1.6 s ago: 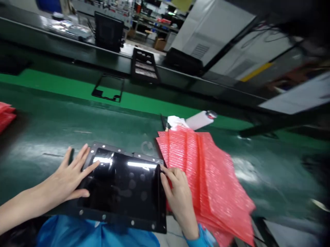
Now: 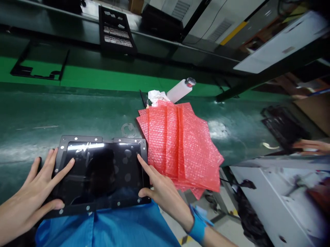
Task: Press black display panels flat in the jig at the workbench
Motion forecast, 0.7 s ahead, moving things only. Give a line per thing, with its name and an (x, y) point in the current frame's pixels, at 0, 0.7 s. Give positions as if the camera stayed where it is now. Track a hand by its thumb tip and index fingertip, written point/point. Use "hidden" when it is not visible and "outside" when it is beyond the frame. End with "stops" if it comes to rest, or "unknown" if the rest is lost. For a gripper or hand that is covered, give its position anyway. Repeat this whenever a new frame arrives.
left hand: (62, 189)/(69, 163) (80, 209)/(57, 168)
right hand: (142, 190)/(140, 155) (119, 151)/(107, 139)

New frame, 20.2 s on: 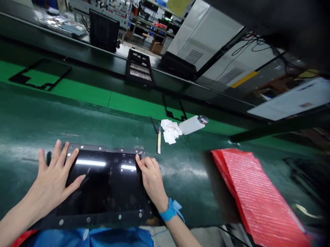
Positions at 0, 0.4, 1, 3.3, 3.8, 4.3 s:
black glossy display panel with silver back: (103, 183) (103, 187) (105, 187) (32, 70) stops
thin black plastic bezel frame: (40, 75) (40, 75) (40, 75) hidden (99, 162) (105, 198)
left hand: (83, 173)/(79, 147) (66, 198)/(73, 164) (69, 198)/(75, 168) unknown
right hand: (143, 167)/(133, 157) (147, 200)/(150, 168) (147, 191)/(142, 172) unknown

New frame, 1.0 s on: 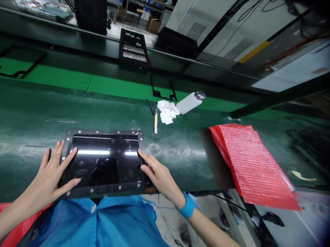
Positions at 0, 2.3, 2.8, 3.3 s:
black glossy display panel with silver back: (103, 162) (14, 57) stops
thin black plastic bezel frame: (20, 63) hidden (94, 134) (105, 171)

